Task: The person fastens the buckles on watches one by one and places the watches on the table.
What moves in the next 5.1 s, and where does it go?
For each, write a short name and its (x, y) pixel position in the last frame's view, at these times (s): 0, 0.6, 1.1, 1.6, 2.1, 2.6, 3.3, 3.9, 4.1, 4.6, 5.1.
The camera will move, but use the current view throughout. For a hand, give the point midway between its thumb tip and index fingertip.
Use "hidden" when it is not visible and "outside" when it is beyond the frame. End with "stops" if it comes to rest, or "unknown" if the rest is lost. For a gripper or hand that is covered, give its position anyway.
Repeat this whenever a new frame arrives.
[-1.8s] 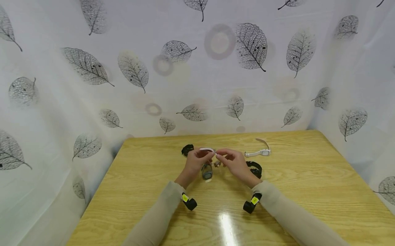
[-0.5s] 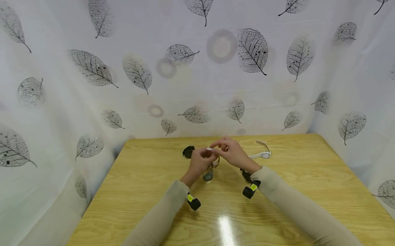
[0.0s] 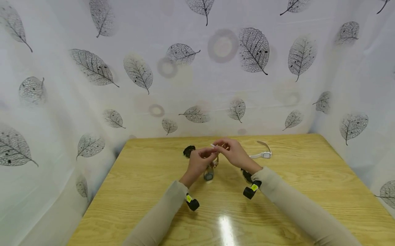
right hand: (213, 147) (220, 143) (222, 145) (221, 147) (220, 147) (221, 146) (221, 147) (219, 150) (220, 149) (219, 150) (217, 155)

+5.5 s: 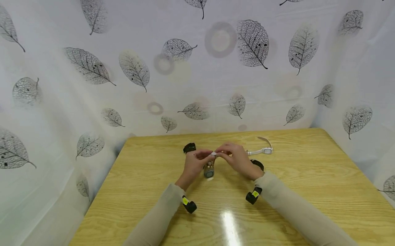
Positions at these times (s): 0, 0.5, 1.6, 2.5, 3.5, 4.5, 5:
white-strap watch with rose-gold case: (212, 159) (213, 160) (213, 161) (213, 159) (212, 154) (218, 150) (219, 145)
left hand: (214, 154) (214, 155) (213, 154) (213, 153) (209, 146) (214, 150) (215, 144)
right hand: (216, 153) (217, 152) (215, 153) (215, 154) (216, 152) (223, 147) (221, 142)

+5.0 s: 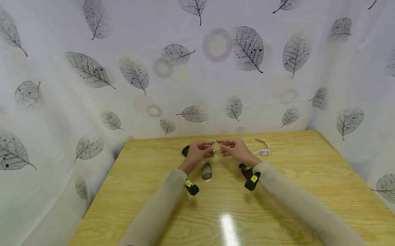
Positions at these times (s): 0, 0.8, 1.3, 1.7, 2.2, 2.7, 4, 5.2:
left hand: (213, 146) (213, 147) (213, 148) (213, 149) (212, 149) (213, 149) (233, 142) (262, 145)
right hand: (219, 144) (218, 147) (217, 148) (217, 148) (217, 148) (219, 146) (261, 133) (265, 138)

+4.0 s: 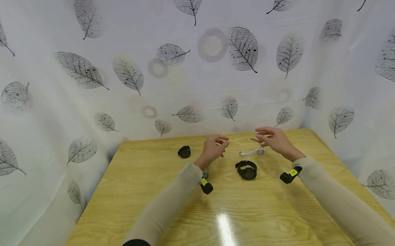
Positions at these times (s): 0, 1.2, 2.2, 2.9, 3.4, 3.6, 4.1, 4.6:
white-strap watch with silver case: (259, 151) (260, 150) (261, 150) (260, 151) (258, 150) (256, 149) (252, 141) (252, 142)
left hand: (229, 141) (257, 144) (256, 148) (255, 149) (254, 146) (253, 144) (249, 134) (248, 134)
right hand: (256, 133) (260, 137) (260, 143) (262, 145) (260, 144) (259, 141) (258, 132) (258, 131)

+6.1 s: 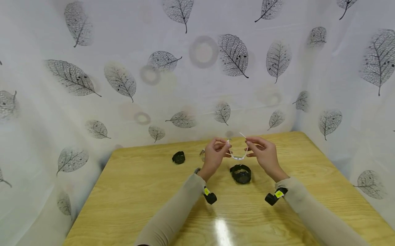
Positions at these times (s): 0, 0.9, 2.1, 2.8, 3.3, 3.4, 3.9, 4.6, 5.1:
white-strap watch with silver case: (238, 156) (235, 159) (235, 159) (234, 159) (229, 159) stops
right hand: (247, 141) (241, 146) (238, 147) (235, 147) (234, 151) (233, 152) (232, 150) (230, 151) (229, 153)

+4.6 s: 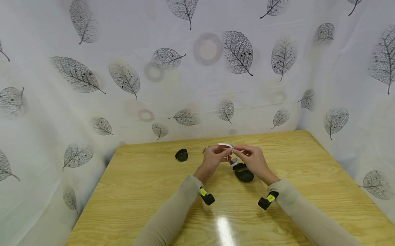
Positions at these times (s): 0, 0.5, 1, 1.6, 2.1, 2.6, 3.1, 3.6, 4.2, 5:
right hand: (233, 150) (233, 151) (235, 144) (226, 146) (233, 141) (237, 141) (235, 144) (234, 145) (233, 148) (232, 149)

